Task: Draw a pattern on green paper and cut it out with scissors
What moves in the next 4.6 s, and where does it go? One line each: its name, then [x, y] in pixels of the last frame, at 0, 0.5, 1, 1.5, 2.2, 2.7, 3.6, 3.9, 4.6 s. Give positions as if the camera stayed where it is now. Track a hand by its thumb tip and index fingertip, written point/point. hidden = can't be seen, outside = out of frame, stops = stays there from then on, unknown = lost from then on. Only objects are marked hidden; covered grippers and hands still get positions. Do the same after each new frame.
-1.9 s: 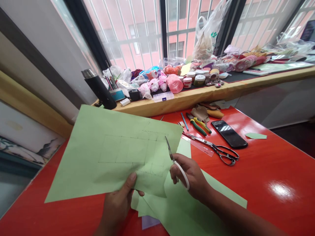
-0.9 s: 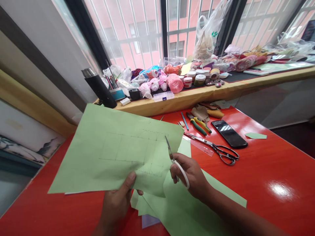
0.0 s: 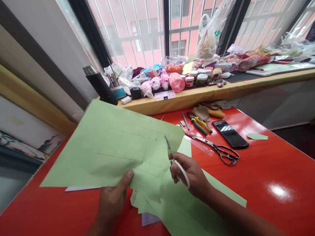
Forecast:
green paper with drawn pattern: [116, 151] [115, 151] [117, 150] [114, 149] [114, 149] [113, 149] [112, 148] stops
left hand: [134, 169]/[130, 174] [133, 170]/[126, 176] [132, 168]/[127, 173] [130, 171]/[119, 196] [129, 170]/[121, 191] unknown

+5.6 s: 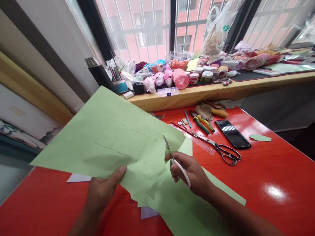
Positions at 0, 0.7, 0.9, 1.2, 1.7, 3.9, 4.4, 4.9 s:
green paper with drawn pattern: [114, 142] [113, 141] [113, 140] [113, 140] [112, 140] [113, 134] [112, 136] [116, 134]

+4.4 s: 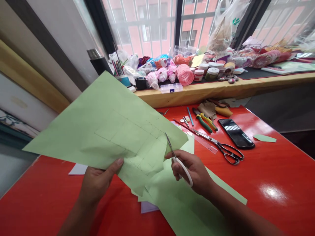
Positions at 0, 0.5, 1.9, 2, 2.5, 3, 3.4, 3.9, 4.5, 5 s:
green paper with drawn pattern: [113, 131] [117, 129] [116, 121] [115, 120] [115, 120] [119, 111] [124, 110] [122, 112] [122, 110] [122, 108]
white-handled scissors: [177, 159] [177, 159] [173, 164] [172, 165] [172, 164] [177, 161] [179, 157] [178, 158] stops
left hand: [123, 157]/[120, 150] [121, 153]/[122, 148] [112, 147]/[115, 146] [113, 147]/[114, 146] [112, 148]/[114, 146] [113, 140]/[115, 139] [120, 136]/[120, 134] [119, 138]/[120, 136] [117, 137]/[119, 134] [116, 137]/[117, 133]
right hand: [170, 163]/[166, 160] [170, 163]/[165, 159] [166, 168]/[164, 165] [165, 169]/[163, 165] [165, 169]/[163, 165] [171, 166]/[166, 162] [173, 160]/[168, 157] [172, 161]/[168, 158] [171, 162]/[167, 159] [171, 163]/[167, 160]

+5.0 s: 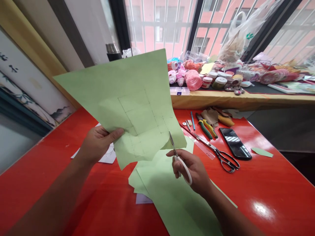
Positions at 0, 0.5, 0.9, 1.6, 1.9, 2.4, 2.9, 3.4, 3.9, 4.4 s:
green paper with drawn pattern: [132, 103] [132, 99] [132, 96] [130, 88] [128, 91] [134, 100] [127, 100] [136, 106] [133, 108] hidden
right hand: [172, 160]/[167, 157] [171, 162]/[166, 159] [171, 162]/[166, 158] [171, 162]/[166, 159] [172, 163]/[167, 160] [167, 165]/[164, 163] stops

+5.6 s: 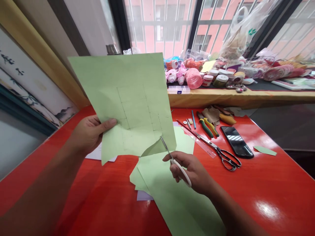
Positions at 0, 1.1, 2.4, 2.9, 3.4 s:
green paper with drawn pattern: [128, 103] [134, 108] [132, 113] [132, 109] [133, 109]
left hand: [118, 121]/[116, 118] [120, 124]/[120, 121] [118, 132]/[120, 131] [119, 130]/[119, 131] [118, 128]/[118, 128]
right hand: [166, 166]/[164, 163] [170, 164]/[165, 162] [174, 162]/[167, 159] [174, 162]/[167, 159] [172, 164]/[166, 161]

